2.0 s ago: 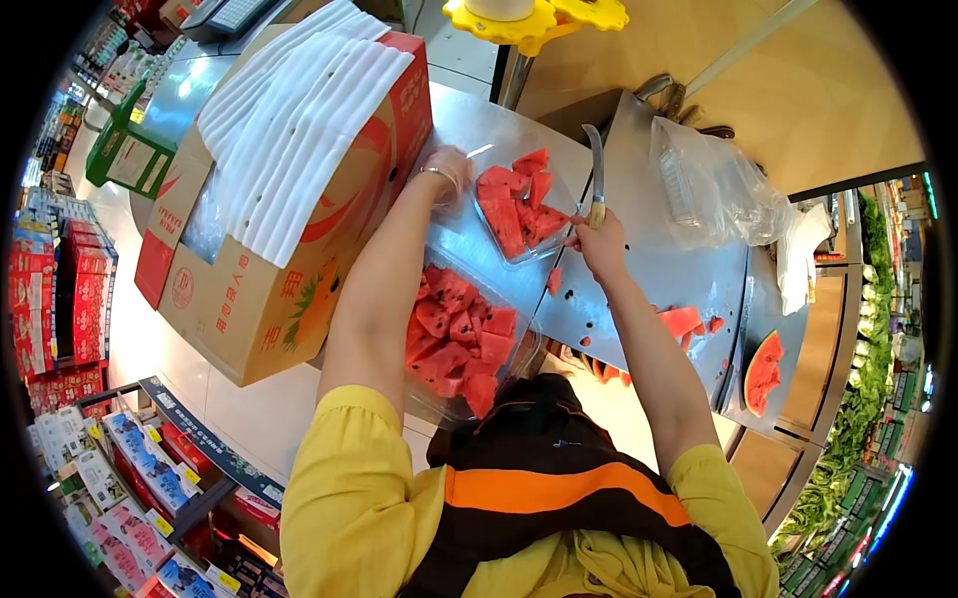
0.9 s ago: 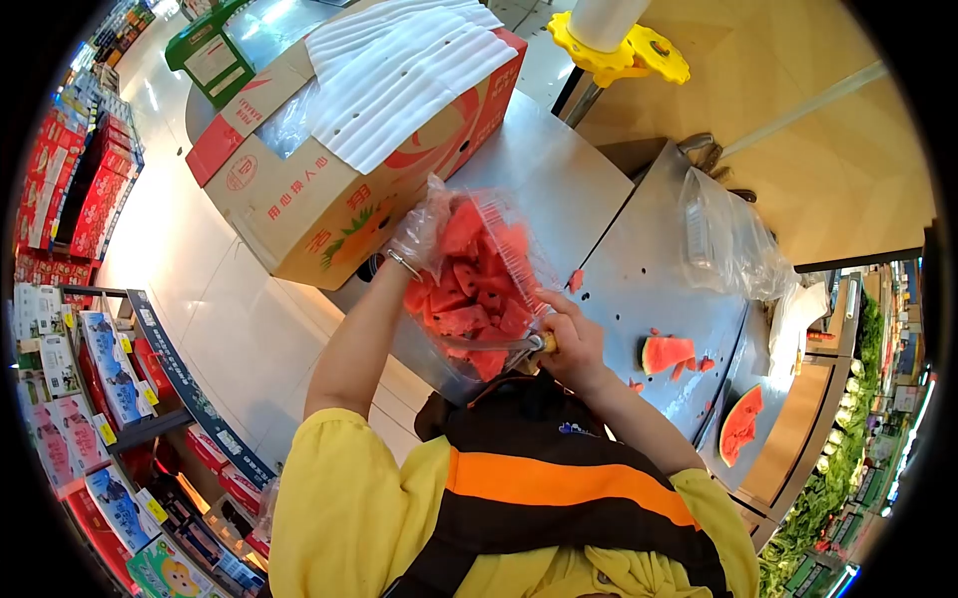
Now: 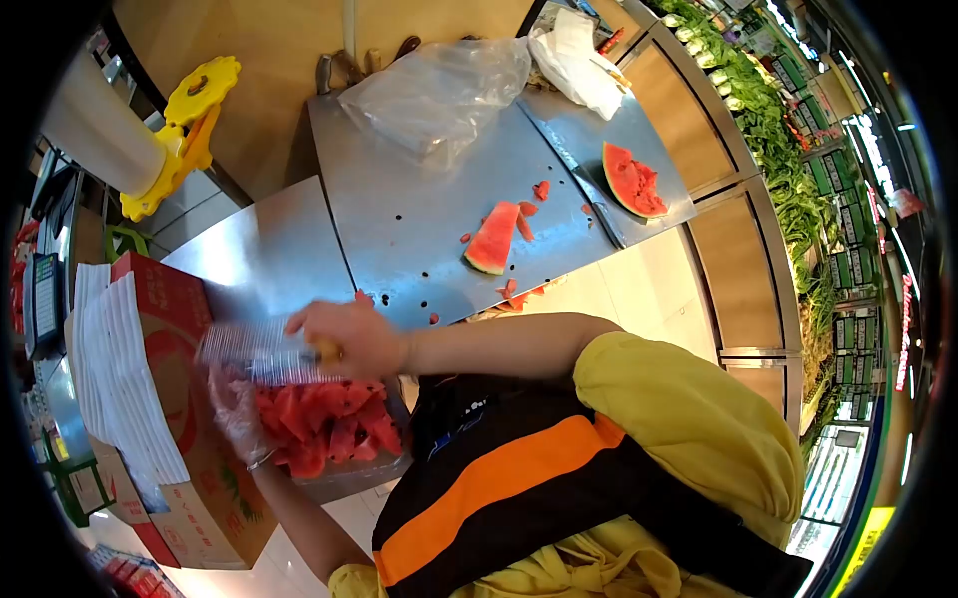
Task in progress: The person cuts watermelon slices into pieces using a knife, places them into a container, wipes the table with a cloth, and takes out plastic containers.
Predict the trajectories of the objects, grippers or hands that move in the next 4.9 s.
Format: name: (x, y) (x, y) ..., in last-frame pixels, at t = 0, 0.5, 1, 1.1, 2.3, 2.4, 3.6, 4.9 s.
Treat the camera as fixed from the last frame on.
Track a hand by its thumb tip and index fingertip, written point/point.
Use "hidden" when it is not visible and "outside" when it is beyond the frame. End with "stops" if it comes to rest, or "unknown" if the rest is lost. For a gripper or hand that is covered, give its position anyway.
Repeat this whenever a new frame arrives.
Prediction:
curved knife with wooden handle: (284, 356) (358, 168) (342, 207) (306, 279) (387, 381) (386, 369) (247, 374) (303, 389)
small clear plastic container: (257, 348) (284, 243) stops
left hand: (239, 378)/(217, 362) (279, 402)/(257, 382) (317, 444)/(290, 439) (297, 433)/(270, 434) (381, 456)/(351, 444) (403, 448)/(368, 435) (247, 441)/(233, 433) (253, 454)/(229, 452)
right hand: (322, 360)/(311, 342) (339, 217)/(345, 218) (347, 245)/(351, 235) (336, 304)/(335, 289) (422, 371)/(418, 354) (419, 367)/(416, 351) (272, 366)/(277, 350) (344, 389)/(334, 369)

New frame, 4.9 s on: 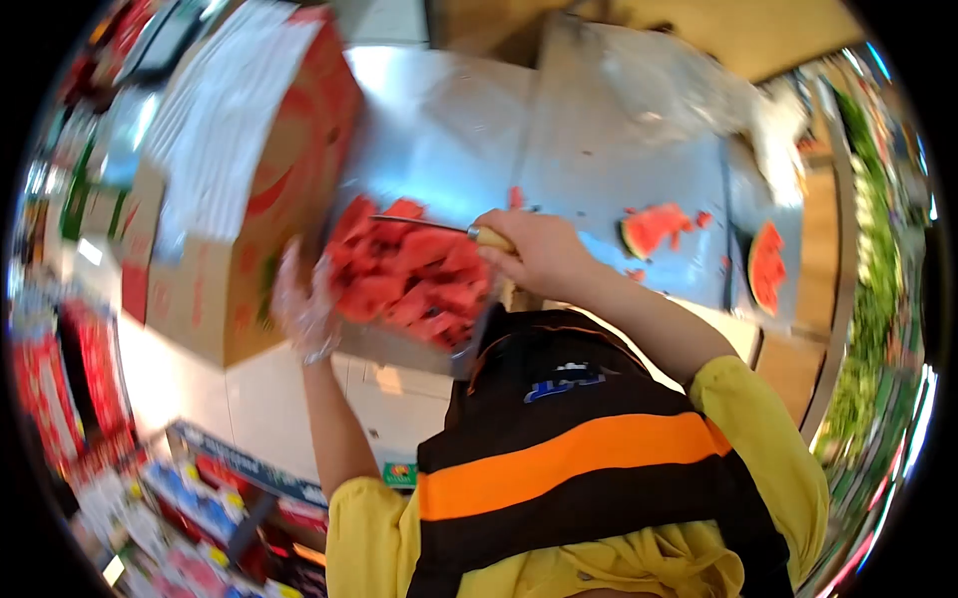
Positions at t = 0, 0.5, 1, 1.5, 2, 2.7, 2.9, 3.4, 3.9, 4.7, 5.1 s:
curved knife with wooden handle: (442, 227) (690, 268) (704, 289) (703, 260) (709, 281) (687, 271) (677, 281) (668, 277) (618, 195) (550, 83) (731, 287)
small watermelon wedge: (653, 229) (653, 229) (671, 243) (686, 223) (699, 225) (671, 258) (668, 260) (662, 259) (609, 174) (445, 86) (658, 288)
left hand: (322, 261)/(296, 245) (626, 251)/(608, 233) (654, 243)/(653, 207) (699, 252)/(664, 208) (703, 259)/(693, 232) (666, 262)/(655, 257) (666, 259)/(656, 258) (660, 263)/(651, 259) (599, 186)/(595, 191) (437, 101)/(427, 111) (642, 291)/(634, 284)
right hand: (486, 252)/(486, 229) (686, 294)/(681, 301) (705, 319)/(697, 325) (702, 291)/(696, 294) (706, 303)/(696, 303) (684, 301)/(684, 296) (676, 301)/(673, 295) (667, 296)/(664, 289) (621, 217)/(618, 224) (564, 117)/(573, 110) (712, 319)/(710, 320)

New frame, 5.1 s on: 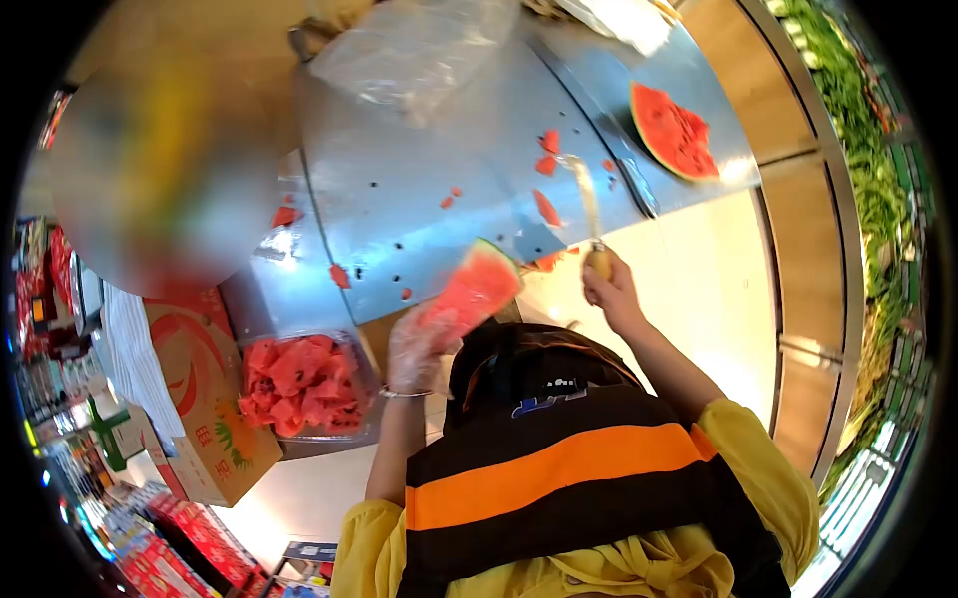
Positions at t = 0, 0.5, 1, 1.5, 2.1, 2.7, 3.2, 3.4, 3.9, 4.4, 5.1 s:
curved knife with wooden handle: (591, 214) (711, 342) (676, 367) (663, 385) (714, 296) (727, 153) (709, 120) (685, 103) (531, 119) (544, 168) (550, 192)
small watermelon wedge: (476, 289) (554, 269) (575, 230) (579, 216) hidden hidden hidden hidden hidden hidden hidden
large seeded watermelon slice: (674, 133) (674, 133) (674, 133) (674, 133) (674, 133) (671, 135) (669, 127) (638, 117) (468, 202) stops
left hand: (443, 313)/(445, 303) (550, 276)/(545, 281) (575, 233)/(573, 238) (584, 203)/(587, 213) (682, 242)/(681, 257) (628, 94)/(624, 90) (635, 116)/(635, 106) (598, 120)/(595, 108) (403, 252)/(407, 249) (453, 248)/(425, 224) (451, 240)/(422, 215)
right hand: (584, 269)/(586, 269) (699, 367)/(699, 371) (668, 380)/(668, 386) (655, 394)/(654, 398) (706, 315)/(705, 319) (716, 164)/(706, 164) (705, 141)/(695, 141) (683, 129)/(673, 127) (535, 154)/(535, 155) (559, 203)/(570, 203) (565, 222)/(569, 218)

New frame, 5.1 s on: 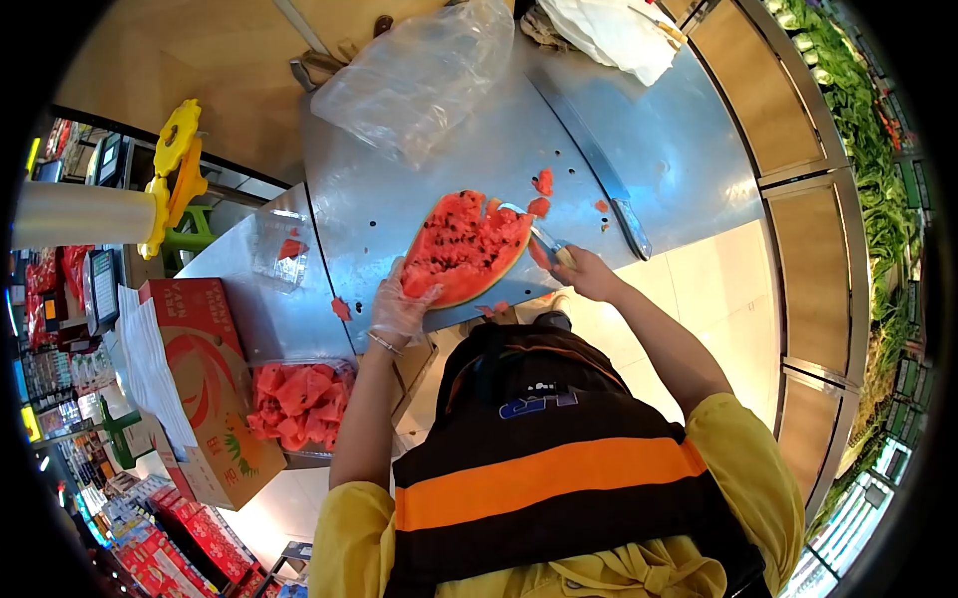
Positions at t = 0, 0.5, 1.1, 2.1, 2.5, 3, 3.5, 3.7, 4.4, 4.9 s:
curved knife with wooden handle: (542, 236) (538, 257) (538, 274) (498, 295) (512, 293) (519, 310) (551, 269) (557, 270) (567, 262) (561, 251)
left hand: (442, 287)/(416, 260) (435, 291)/(410, 258) (428, 290)/(404, 254) (458, 289)/(420, 280) (463, 296)/(421, 282) (482, 291)/(440, 276) (425, 198)/(400, 200) (432, 202)/(420, 216) (408, 238)/(411, 250) (411, 250)/(410, 264)
right hand: (555, 267)/(560, 262) (542, 285)/(547, 279) (537, 298)/(542, 286) (501, 323)/(506, 318) (519, 317)/(527, 319) (521, 336)/(529, 337) (571, 291)/(573, 291) (577, 292)/(578, 288) (573, 306)/(585, 293) (564, 293)/(577, 287)

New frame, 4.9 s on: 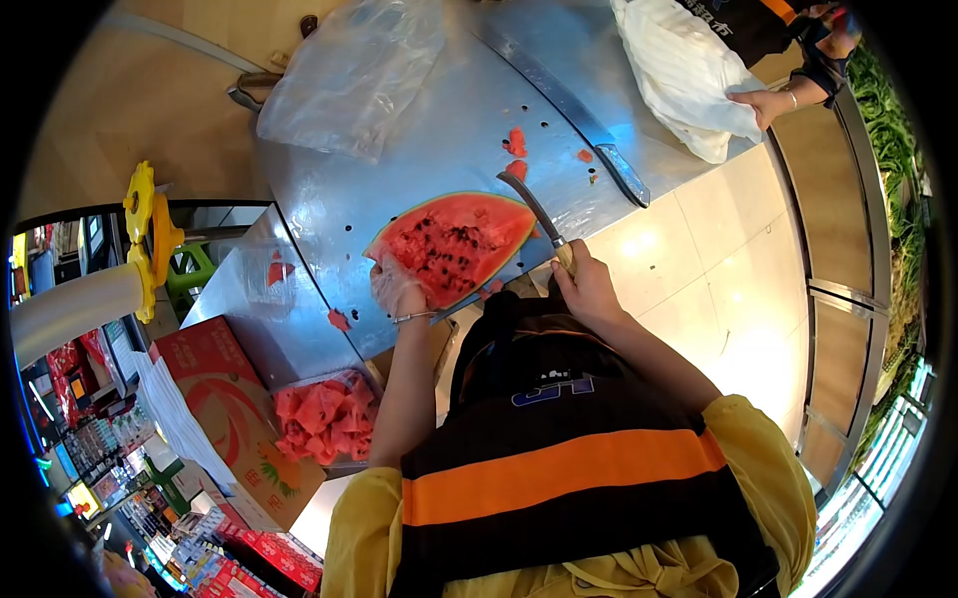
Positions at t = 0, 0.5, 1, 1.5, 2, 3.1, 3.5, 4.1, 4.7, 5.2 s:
curved knife with wooden handle: (543, 218) (535, 249) (537, 253) (526, 272) (507, 282) (505, 287) (505, 292) (522, 230) (519, 248) (524, 264)
left hand: (388, 249)/(393, 261) (382, 249)/(392, 256) (386, 249)/(390, 259) (387, 253)/(395, 264) (386, 272)/(403, 274) (398, 280)/(406, 276) (402, 281)/(410, 282) (402, 250)/(387, 240) (404, 257)/(395, 246) (401, 270)/(388, 269)
right hand: (555, 263)/(570, 254) (529, 267)/(545, 259) (533, 273)/(546, 260) (524, 296)/(528, 270) (507, 305)/(508, 293) (506, 313)/(513, 304) (508, 318)/(513, 312) (540, 282)/(548, 264) (521, 274)/(537, 263) (524, 284)/(536, 269)

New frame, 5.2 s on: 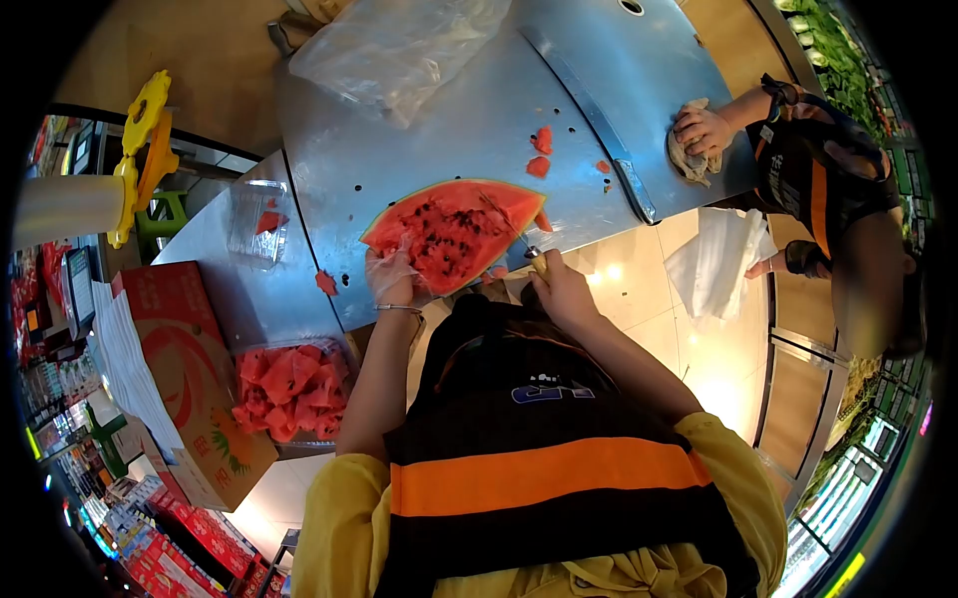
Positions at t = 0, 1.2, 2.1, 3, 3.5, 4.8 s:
curved knife with wooden handle: (533, 256) (547, 160) stops
large seeded watermelon slice: (454, 232) (424, 240) (426, 239) stops
long knife with dark handle: (596, 126) (524, 211) (481, 231) (436, 219) (433, 241) (424, 255)
left hand: (406, 241)/(391, 238) (379, 251)/(365, 259) (384, 252)/(366, 258) (387, 253)/(373, 261) (386, 253)/(373, 260) (378, 273)/(379, 273)
right hand: (533, 274)/(547, 261) (575, 276)/(575, 283) (537, 299)/(541, 300) (511, 292)/(524, 291) (506, 307)/(517, 303) (496, 307)/(505, 306)

